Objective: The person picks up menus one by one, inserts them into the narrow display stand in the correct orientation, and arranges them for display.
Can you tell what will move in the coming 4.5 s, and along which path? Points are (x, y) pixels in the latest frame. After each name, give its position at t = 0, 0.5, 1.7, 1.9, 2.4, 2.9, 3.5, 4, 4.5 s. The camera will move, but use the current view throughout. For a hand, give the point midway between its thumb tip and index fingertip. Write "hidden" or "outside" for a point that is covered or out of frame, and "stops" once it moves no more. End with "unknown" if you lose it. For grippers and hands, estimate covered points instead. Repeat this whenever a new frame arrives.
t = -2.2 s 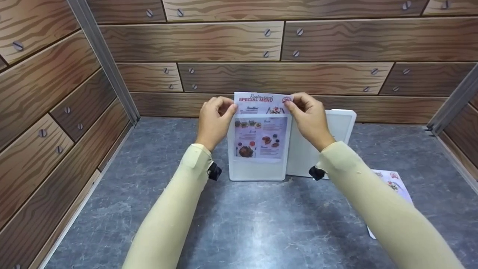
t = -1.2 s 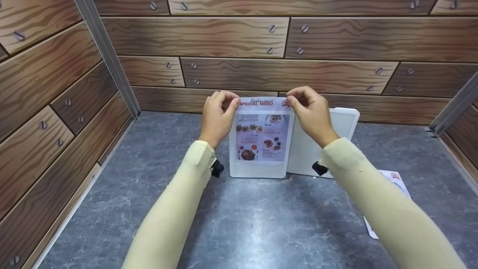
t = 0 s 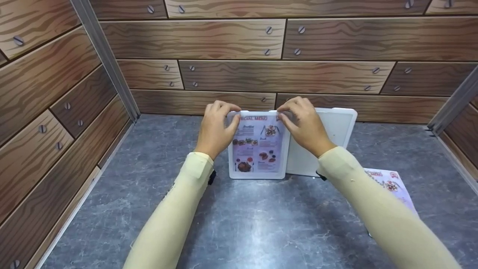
left hand: (247, 117) (248, 118) (236, 136) (238, 138) (238, 140) (236, 143) (239, 151) stops
right hand: (285, 117) (284, 118) (323, 143) (328, 149) (335, 154) (335, 155) (334, 157) stops

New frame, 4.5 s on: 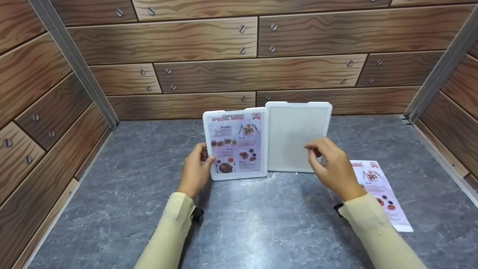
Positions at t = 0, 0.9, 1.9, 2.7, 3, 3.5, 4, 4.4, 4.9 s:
purple printed menu sheet: (238, 143) (224, 143) stops
white display stand: (238, 145) (224, 145) stops
left hand: (221, 155) (210, 154) (280, 159) (280, 155) (280, 157) (282, 159) (278, 156) (277, 153) (274, 156)
right hand: (312, 152) (313, 153) (328, 146) (325, 148) (325, 147) (327, 148) (328, 148) (331, 152) (328, 159)

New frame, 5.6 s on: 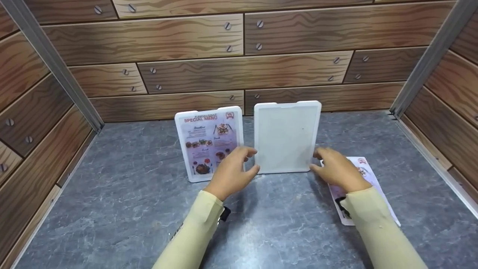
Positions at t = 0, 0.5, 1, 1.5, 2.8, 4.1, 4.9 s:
purple printed menu sheet: (373, 185) (373, 185) (347, 189) (350, 189) (348, 178) (331, 153) (282, 169)
left hand: (265, 162) (265, 164) (268, 168) (270, 173) (268, 176) (266, 173) (264, 167)
right hand: (315, 164) (339, 161) (357, 174) (358, 176) (367, 166) (354, 138) (309, 148)

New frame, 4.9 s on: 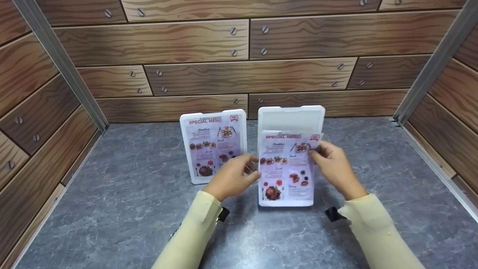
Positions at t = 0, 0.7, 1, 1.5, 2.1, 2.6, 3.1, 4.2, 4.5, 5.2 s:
purple printed menu sheet: (288, 169) (276, 174) (274, 170) (271, 159) (270, 158) (270, 156) (275, 147) (277, 147) (278, 152) (289, 146)
left hand: (267, 171) (266, 169) (265, 167) (263, 158) (259, 156) (259, 156) (261, 160) (259, 161) (260, 163) (264, 180)
right hand: (312, 152) (300, 161) (300, 160) (298, 163) (295, 166) (297, 165) (302, 159) (307, 152) (305, 154) (316, 145)

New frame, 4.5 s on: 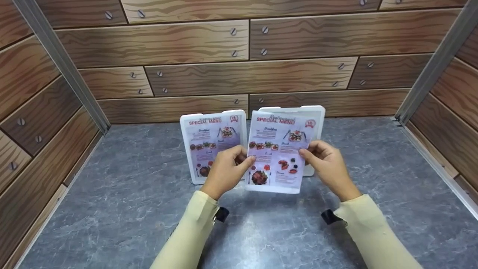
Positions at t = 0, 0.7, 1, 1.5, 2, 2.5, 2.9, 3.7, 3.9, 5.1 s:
purple printed menu sheet: (279, 152) (290, 146) (293, 143) (278, 154) (274, 162) (282, 162) (281, 153) (292, 140) (288, 144) (309, 103)
left hand: (260, 163) (264, 180) (262, 174) (261, 164) (259, 158) (263, 168) (264, 163) (266, 171) (266, 162) (281, 153)
right hand: (305, 154) (316, 145) (319, 144) (307, 152) (302, 156) (306, 152) (311, 149) (320, 143) (317, 146) (338, 103)

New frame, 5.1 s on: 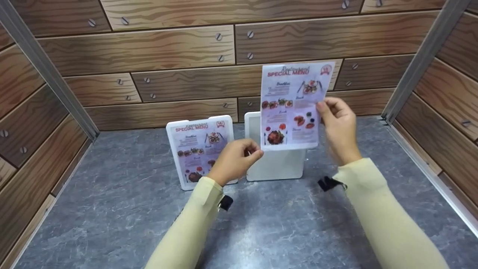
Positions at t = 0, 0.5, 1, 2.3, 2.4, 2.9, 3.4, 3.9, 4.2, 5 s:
purple printed menu sheet: (294, 107) (292, 86) (290, 71) (290, 70) (292, 70) (296, 72) (290, 76) (289, 76) (288, 76) (292, 72)
left hand: (268, 157) (266, 123) (265, 107) (262, 112) stops
right hand: (322, 106) (321, 89) (319, 75) (318, 77) (319, 78) (320, 80) (316, 77) (317, 77) (314, 81) (313, 67)

